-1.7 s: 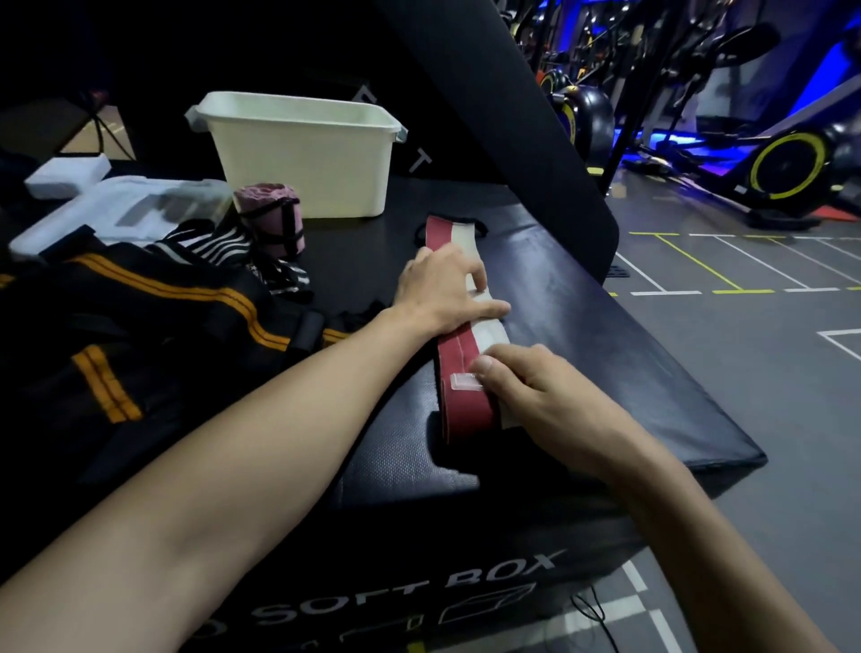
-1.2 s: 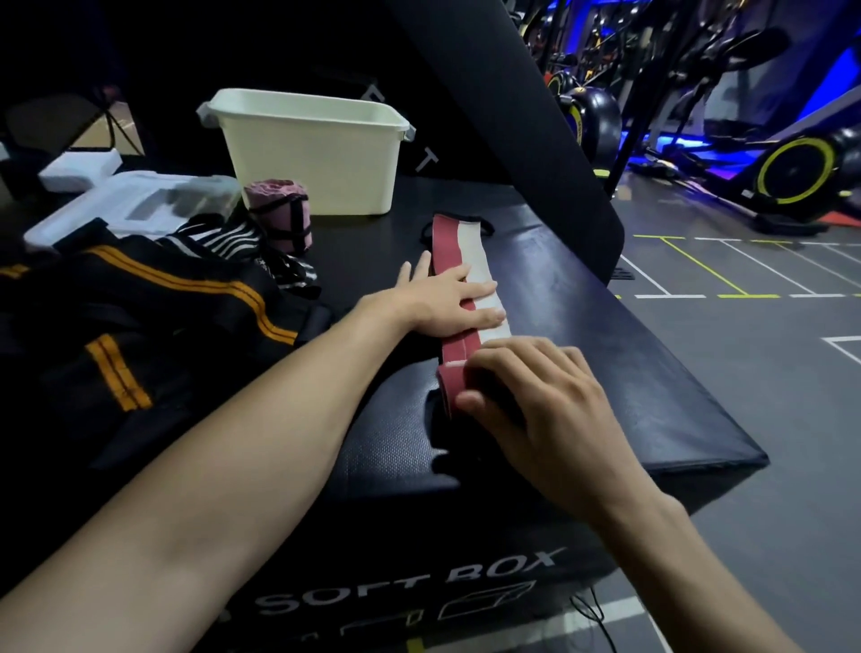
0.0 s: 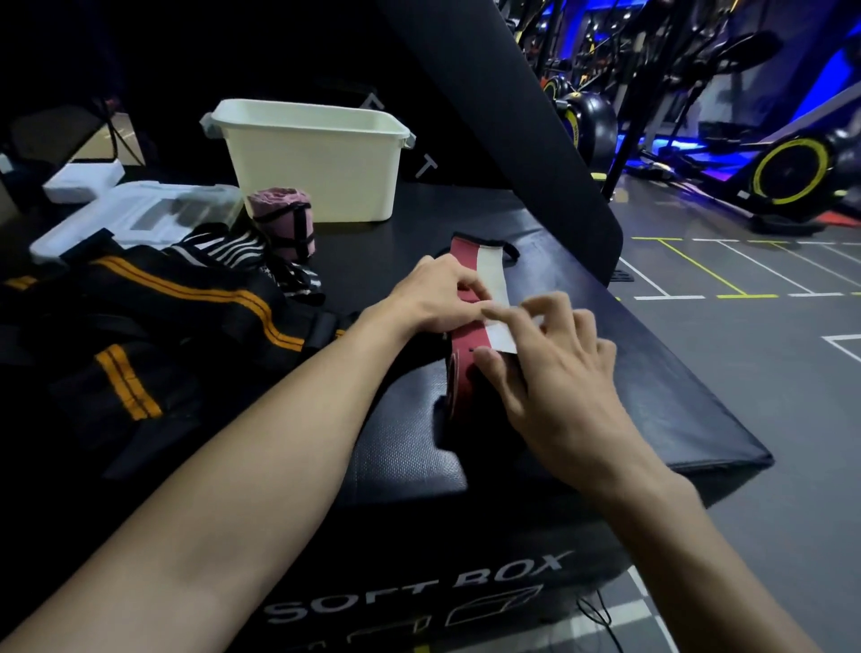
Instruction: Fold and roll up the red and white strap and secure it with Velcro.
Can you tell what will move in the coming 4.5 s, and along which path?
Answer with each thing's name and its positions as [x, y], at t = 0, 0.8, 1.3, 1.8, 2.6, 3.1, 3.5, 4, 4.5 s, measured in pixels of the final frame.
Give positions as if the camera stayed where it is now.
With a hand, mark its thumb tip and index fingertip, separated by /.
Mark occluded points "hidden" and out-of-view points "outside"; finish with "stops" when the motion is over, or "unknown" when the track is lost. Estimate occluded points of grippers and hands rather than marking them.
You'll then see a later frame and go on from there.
red and white strap: [479, 337] [479, 343] [486, 369] [485, 351] [499, 344] [494, 336] [521, 319] [594, 337] [609, 333]
left hand: [501, 309]/[495, 304] [490, 331]/[483, 312] [495, 339]/[486, 325] [490, 331]/[486, 324] [484, 328]/[492, 324] [484, 266]/[488, 303] [505, 251]/[503, 303] [565, 326]/[570, 294] [577, 317]/[588, 286]
right hand: [478, 348]/[477, 314] [465, 430]/[487, 362] [469, 352]/[464, 357] [455, 372]/[489, 341] [491, 347]/[506, 315] [510, 307]/[506, 291] [498, 338]/[533, 296] [583, 341]/[576, 329] [643, 319]/[586, 309]

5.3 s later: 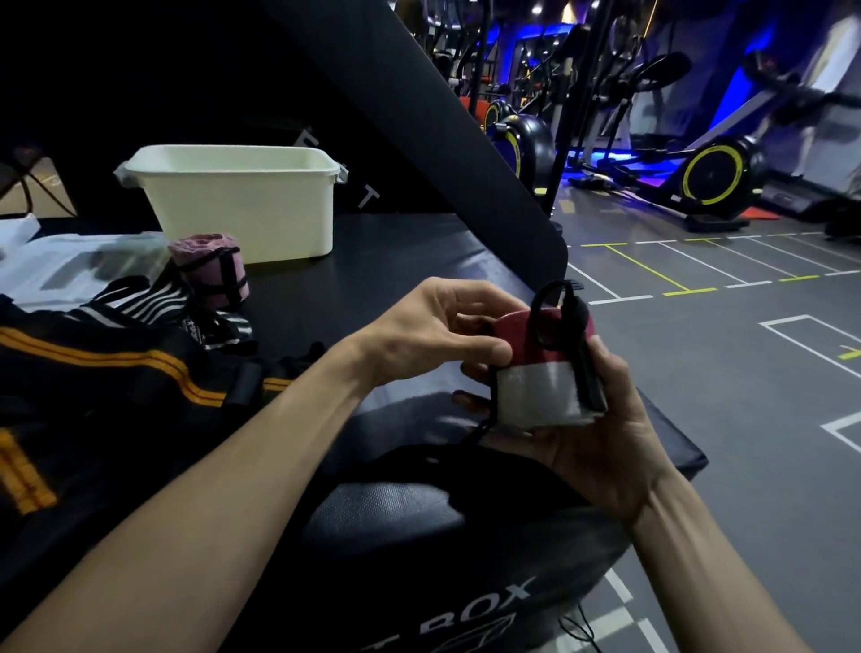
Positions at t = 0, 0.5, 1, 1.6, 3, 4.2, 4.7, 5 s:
red and white strap: [545, 368] [572, 346] [547, 351] [543, 355] [520, 329] [524, 367] stops
left hand: [504, 350]/[522, 317] [531, 352]/[511, 298] [478, 262]/[478, 253] [463, 261]/[475, 279] [477, 271]/[480, 300] [486, 334]/[503, 331] [486, 337]/[486, 336] [475, 343]/[493, 338]
right hand: [569, 335]/[482, 341] [568, 328]/[568, 328] [539, 335]/[555, 335] [540, 343]/[550, 340] [547, 327]/[535, 317] [514, 435]/[517, 346] [480, 397]/[555, 308] [481, 397]/[528, 344]

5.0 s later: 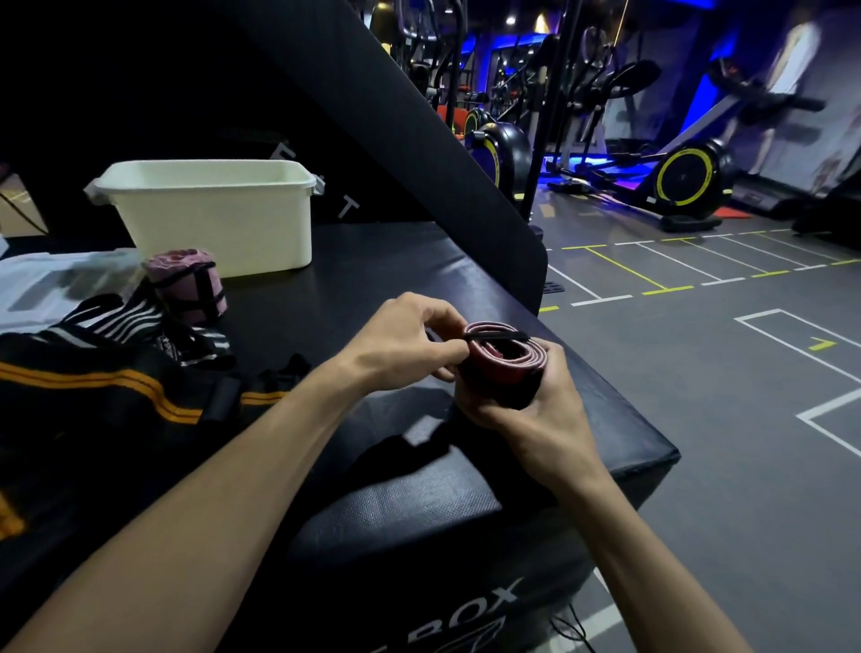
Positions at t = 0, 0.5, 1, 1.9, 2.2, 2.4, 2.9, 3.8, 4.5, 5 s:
red and white strap: [502, 365] [497, 375] [491, 380] [472, 372] [479, 372] [498, 357] [503, 356] [500, 361] [511, 354] [482, 332]
left hand: [453, 350]/[470, 344] [458, 341]/[474, 329] [443, 345]/[463, 341] [438, 355]/[439, 368] [452, 348]/[461, 363] [485, 315]/[493, 361] [489, 349]/[492, 338] [480, 355]/[489, 317] [485, 358]/[482, 316] [494, 309]/[483, 299]
right hand: [459, 402]/[504, 349] [463, 413]/[498, 348] [470, 425]/[495, 353] [441, 416]/[488, 365] [441, 424]/[484, 363] [452, 407]/[500, 340] [514, 350]/[513, 342] [534, 335]/[512, 339] [559, 320]/[501, 340] [555, 318]/[495, 343]

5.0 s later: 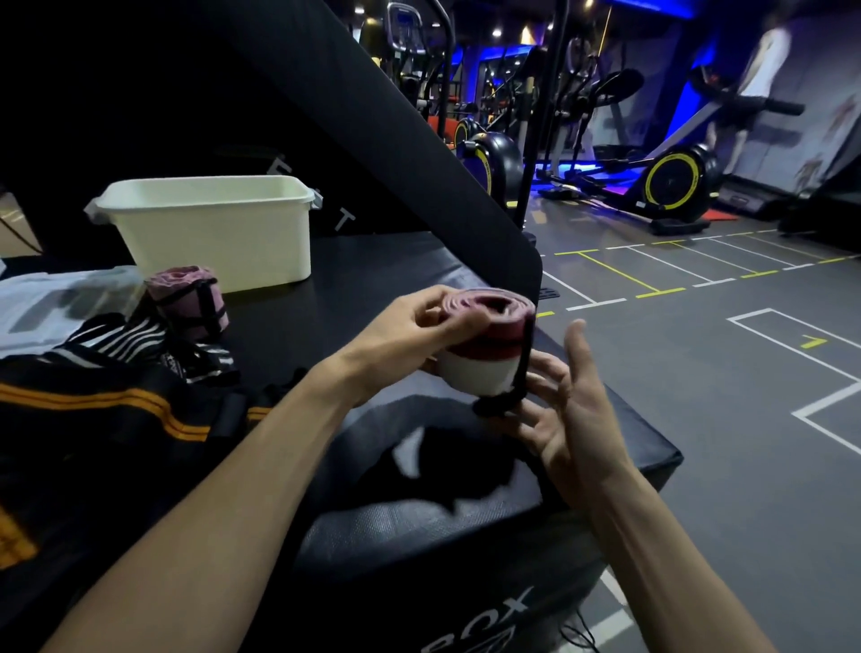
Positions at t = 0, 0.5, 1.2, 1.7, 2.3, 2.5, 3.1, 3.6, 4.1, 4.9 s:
red and white strap: [486, 342] [490, 354] [487, 358] [475, 356] [481, 342] [485, 348] [498, 349] [509, 361] [513, 380] [511, 389]
left hand: [497, 319]/[485, 309] [491, 385]/[492, 333] [491, 404]/[495, 323] [476, 398]/[480, 322] [491, 363]/[456, 319] [485, 371]/[459, 327] [481, 386]/[466, 322] [473, 396]/[492, 337] [495, 366]/[505, 344] [479, 348]/[480, 365]
right hand: [557, 326]/[499, 352] [524, 348]/[530, 336] [536, 353]/[530, 353] [538, 345]/[548, 346] [527, 341]/[534, 349] [551, 344]/[562, 353] [537, 346]/[536, 349] [544, 350]/[536, 352] [539, 351]/[544, 355] [553, 344]/[535, 353]

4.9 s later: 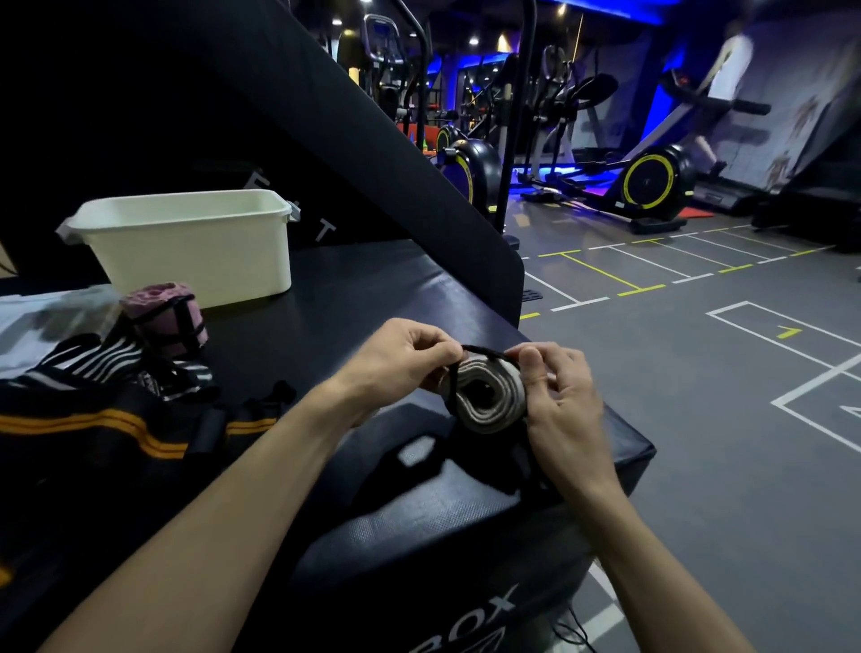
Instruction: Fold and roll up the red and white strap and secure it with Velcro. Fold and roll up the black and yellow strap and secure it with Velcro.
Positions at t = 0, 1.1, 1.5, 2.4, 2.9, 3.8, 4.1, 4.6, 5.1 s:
red and white strap: [486, 392] [488, 386] [491, 378] [429, 403] [378, 395] [224, 300] stops
black strap with yellow stripes: [56, 424] [56, 424] [56, 424] [56, 424] [56, 424] [87, 418] [41, 422] [64, 451] [193, 415]
left hand: [454, 353]/[456, 369] [442, 377]/[442, 393] [445, 381]/[449, 404] [383, 389]/[382, 417] [142, 463]/[174, 421] [40, 418]/[44, 395] [34, 384]/[47, 398] [192, 441]/[200, 437] [48, 447]/[70, 413]
right hand: [523, 347]/[507, 355] [512, 345]/[492, 360] [452, 401]/[501, 345] [409, 451]/[442, 373] [349, 446]/[380, 366] [205, 315]/[234, 278] [103, 436]/[109, 354] [245, 457]/[226, 440] [387, 375]/[367, 379]

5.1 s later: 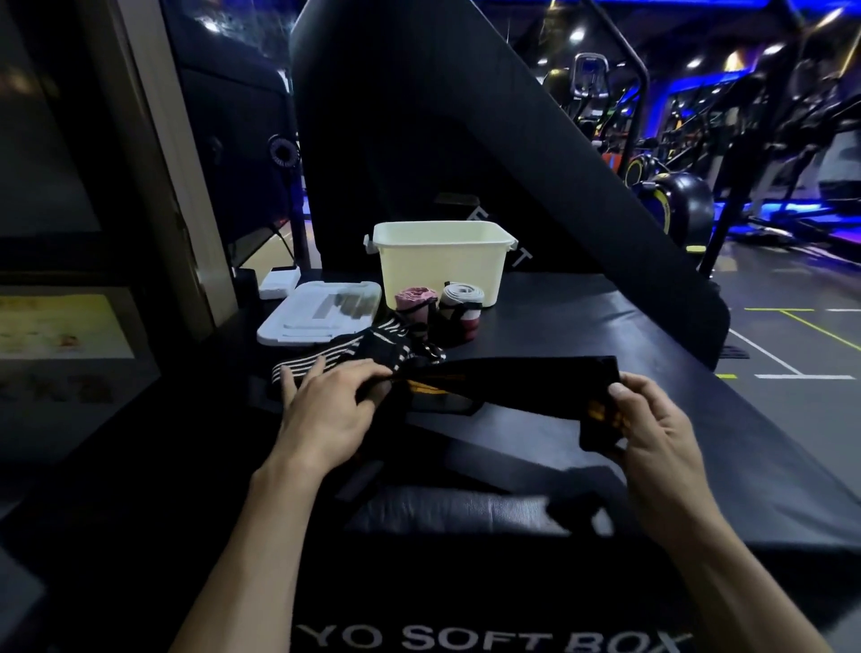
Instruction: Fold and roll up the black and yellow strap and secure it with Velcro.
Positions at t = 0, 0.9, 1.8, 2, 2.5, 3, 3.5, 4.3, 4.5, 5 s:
black strap with yellow stripes: [437, 384] [480, 420] [499, 396] [544, 396] [547, 375] [553, 399] [556, 409] [567, 415] [574, 420] [583, 424]
left hand: [386, 378]/[392, 361] [445, 391]/[434, 399] [450, 359]/[452, 357] [487, 392]/[501, 379] [501, 343]/[502, 337] [508, 355]/[516, 326] [514, 341]/[516, 315] [562, 401]/[557, 380] [567, 393]/[564, 391] [582, 417]/[586, 402]
right hand: [613, 387]/[598, 385] [664, 391]/[638, 402] [698, 392]/[697, 395] [711, 326]/[712, 322] [685, 327]/[689, 313] [596, 474]/[585, 459] [554, 336]/[546, 318] [565, 343]/[560, 310] [535, 340]/[542, 342] [540, 356]/[547, 329]

